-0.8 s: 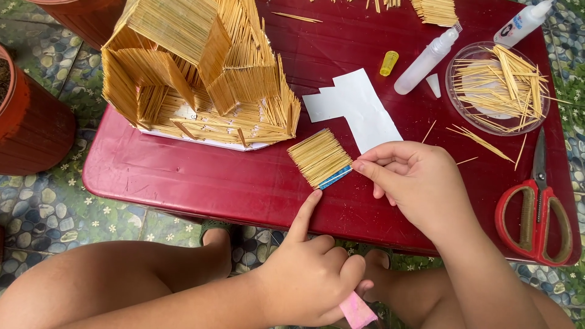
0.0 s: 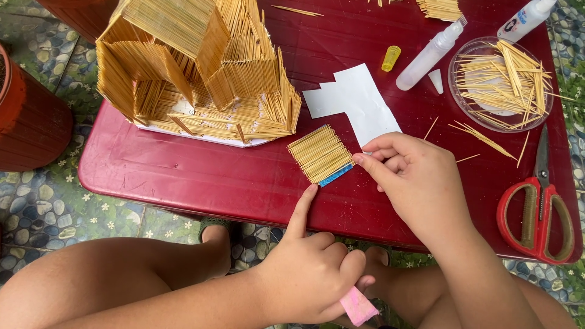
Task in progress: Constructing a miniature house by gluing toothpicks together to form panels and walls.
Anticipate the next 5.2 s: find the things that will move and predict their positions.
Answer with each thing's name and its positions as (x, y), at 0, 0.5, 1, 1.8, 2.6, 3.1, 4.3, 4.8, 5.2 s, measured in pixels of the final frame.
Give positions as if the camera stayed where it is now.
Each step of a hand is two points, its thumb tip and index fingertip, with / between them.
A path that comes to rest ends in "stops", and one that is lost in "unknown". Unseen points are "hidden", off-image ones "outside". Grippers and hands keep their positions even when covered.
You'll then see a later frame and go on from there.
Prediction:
small pink strip: (358, 306) (357, 307) (358, 306) (358, 307) (359, 306) (360, 304) (360, 294) (360, 297) hidden
left hand: (371, 276)/(341, 267) (370, 277)/(339, 268) (370, 277)/(342, 265) (371, 276)/(359, 254) (369, 276)/(354, 256) (367, 273)/(352, 256) (370, 267)/(355, 256) (371, 270)/(350, 258) (362, 294)/(345, 305)
right hand: (356, 158)/(360, 155) (352, 158)/(357, 161) (372, 147)/(368, 168) (363, 160)/(359, 162) (356, 164)/(354, 165) (348, 165)/(353, 167) (341, 164)/(356, 170) (343, 165)/(356, 169) (346, 160)/(343, 153)

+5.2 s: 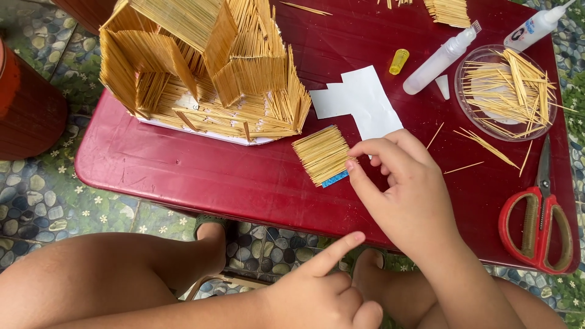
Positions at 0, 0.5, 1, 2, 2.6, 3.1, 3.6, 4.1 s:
toothpick panel with blue backing: (324, 156) (324, 156) (324, 156) (324, 157) (325, 157) (332, 159) (347, 155) (334, 161)
left hand: (363, 301)/(346, 311) (358, 309)/(358, 316) (356, 315)/(360, 319) (361, 314)/(358, 319) (360, 315)/(363, 319) (361, 321)/(362, 321) (358, 316)/(353, 317) (354, 326)/(343, 320)
right hand: (352, 164)/(349, 157) (335, 168)/(321, 141) (333, 167)/(316, 140) (325, 157)/(314, 145) (324, 151)/(319, 135) (333, 149)/(327, 129) (356, 148)/(350, 120) (350, 157)/(352, 138)

